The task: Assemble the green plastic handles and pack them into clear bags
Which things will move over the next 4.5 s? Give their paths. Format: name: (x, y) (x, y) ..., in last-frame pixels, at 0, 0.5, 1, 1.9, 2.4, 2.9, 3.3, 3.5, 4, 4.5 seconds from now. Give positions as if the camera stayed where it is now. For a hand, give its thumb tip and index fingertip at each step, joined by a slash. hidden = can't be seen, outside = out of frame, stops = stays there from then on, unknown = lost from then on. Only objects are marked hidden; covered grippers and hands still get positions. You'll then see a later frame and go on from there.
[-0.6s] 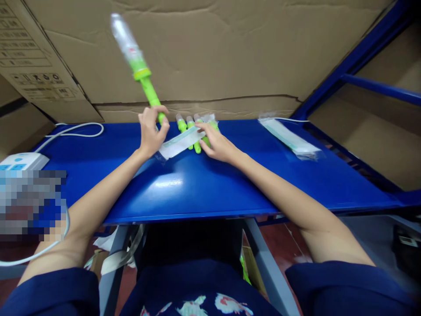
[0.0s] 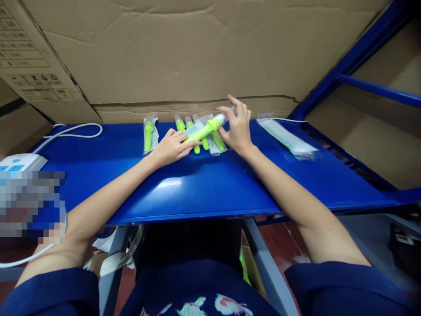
green plastic handle with clear cap: (207, 128) (201, 129) (222, 117) (211, 126) (213, 125) (199, 130) (189, 132) (188, 135) (188, 133) (182, 139)
clear bag with paper insert: (192, 131) (183, 144) (184, 144) (168, 140) (152, 135) (158, 136) (160, 134) (161, 135) (161, 138) (165, 144)
left hand: (192, 147)/(199, 143) (184, 135)/(189, 124) (180, 143)/(177, 128) (178, 143)/(174, 131) (169, 141)/(168, 122) (175, 144)/(177, 126) (173, 145)/(179, 124) (173, 140)/(180, 124) (174, 140)/(179, 126) (177, 146)/(189, 125)
right hand: (216, 123)/(214, 104) (212, 133)/(210, 119) (223, 123)/(227, 112) (219, 130)/(219, 119) (221, 129)/(221, 118) (209, 135)/(207, 123) (195, 141)/(202, 128) (195, 137)/(204, 134) (202, 134)/(206, 127) (194, 136)/(198, 130)

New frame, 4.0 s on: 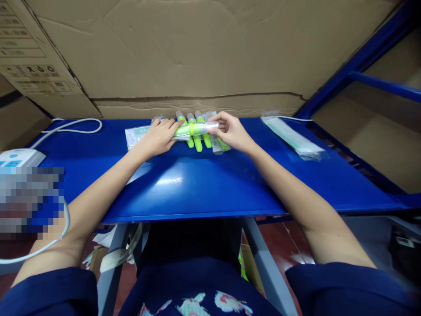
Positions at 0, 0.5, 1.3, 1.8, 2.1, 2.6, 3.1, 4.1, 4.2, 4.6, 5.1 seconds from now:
green plastic handle with clear cap: (189, 130) (183, 137) (186, 131) (184, 133) (186, 134) (156, 130) (186, 127) (201, 154) (198, 158) (192, 169) (193, 171)
clear bag with paper insert: (161, 134) (165, 141) (174, 132) (174, 134) (176, 135) (175, 137) (182, 129) (203, 153) (201, 158) (198, 173) (198, 175)
left hand: (175, 137)/(181, 122) (178, 144)/(191, 122) (183, 135)/(190, 122) (188, 141)/(194, 127) (189, 141)/(197, 127) (191, 147)/(199, 135) (189, 134)/(196, 119) (194, 127)/(194, 125) (194, 126)/(194, 130) (195, 132)/(191, 137) (191, 136)/(188, 138)
right hand: (205, 131)/(209, 124) (196, 133)/(200, 127) (205, 119)/(200, 129) (200, 125)/(204, 139) (202, 119)/(204, 138) (195, 140)/(208, 142) (210, 106)/(201, 126) (207, 114)/(200, 127) unknown

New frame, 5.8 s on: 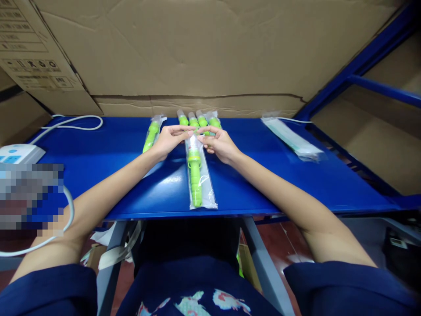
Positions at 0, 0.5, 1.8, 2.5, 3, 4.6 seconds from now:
green plastic handle with clear cap: (194, 169) (196, 165) (195, 167) (198, 166) (196, 163) (170, 132)
clear bag with paper insert: (199, 171) (201, 169) (201, 170) (202, 169) (200, 166) (172, 133)
left hand: (195, 134)/(195, 129) (195, 133)/(198, 132) (200, 130)/(192, 142) (201, 130)/(191, 139) (201, 127)/(186, 138) (167, 121)/(168, 116)
right hand: (193, 140)/(198, 134) (199, 137)/(201, 134) (194, 136)/(201, 131) (198, 133)/(205, 139) (197, 127)/(200, 139) (174, 131)/(175, 129)

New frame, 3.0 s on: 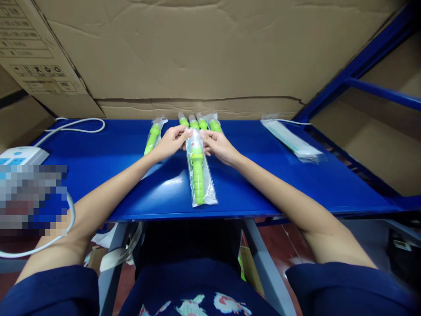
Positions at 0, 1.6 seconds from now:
green plastic handle with clear cap: (197, 165) (171, 134)
clear bag with paper insert: (201, 168) (172, 135)
left hand: (202, 130)/(187, 140) (168, 123)/(169, 119)
right hand: (198, 129)/(200, 141) (175, 133)/(176, 132)

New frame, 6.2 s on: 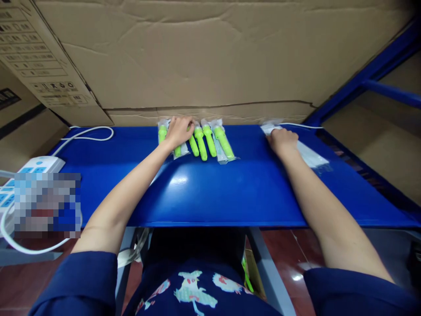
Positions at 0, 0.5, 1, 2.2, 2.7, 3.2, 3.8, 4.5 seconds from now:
green plastic handle with clear cap: (193, 141) (193, 141) (193, 141) (189, 139) (189, 138) (188, 139) (204, 129) (223, 129)
clear bag with paper insert: (299, 147) (297, 148) (250, 119) (157, 121) (156, 125) (155, 126) (158, 121) (153, 112)
left hand: (191, 125)/(195, 126) (185, 127)/(189, 128) (170, 121)/(173, 124) (166, 131)/(163, 122) (167, 131)/(165, 125) (166, 130)/(167, 125) (172, 124)/(167, 123) (174, 119)/(165, 120)
right hand: (269, 137)/(272, 136) (275, 141)/(270, 138) (221, 125)/(212, 120) (185, 139)/(189, 129) (184, 131)/(189, 122) (180, 132)/(185, 133) (202, 112)/(208, 120) (230, 118)/(228, 126)

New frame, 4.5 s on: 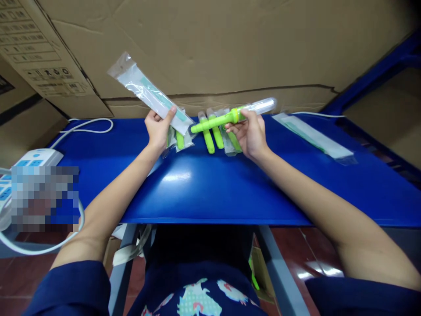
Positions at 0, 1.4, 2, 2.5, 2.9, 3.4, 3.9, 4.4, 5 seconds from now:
green plastic handle with clear cap: (233, 116) (196, 122) (193, 120) (189, 119) (188, 120) (183, 115) (185, 113) (185, 110) (188, 110)
clear bag with paper insert: (153, 97) (153, 107) (157, 104) (166, 103) (172, 104) (174, 104) (173, 99) (174, 97) (187, 106)
left hand: (177, 106)/(167, 109) (173, 103)/(165, 109) (178, 103)/(170, 108) (192, 110)/(182, 113) (200, 116)/(189, 116) (197, 112)/(188, 116) (202, 116)/(191, 116) (208, 120)/(194, 118) (212, 124)/(203, 124)
right hand: (242, 102)/(237, 114) (215, 126)/(216, 120) (215, 135)/(214, 124) (212, 137)/(211, 126) (209, 140)/(210, 131) (207, 141)/(203, 131) (207, 142)/(210, 131) (208, 143)/(210, 126) (208, 143)/(209, 125)

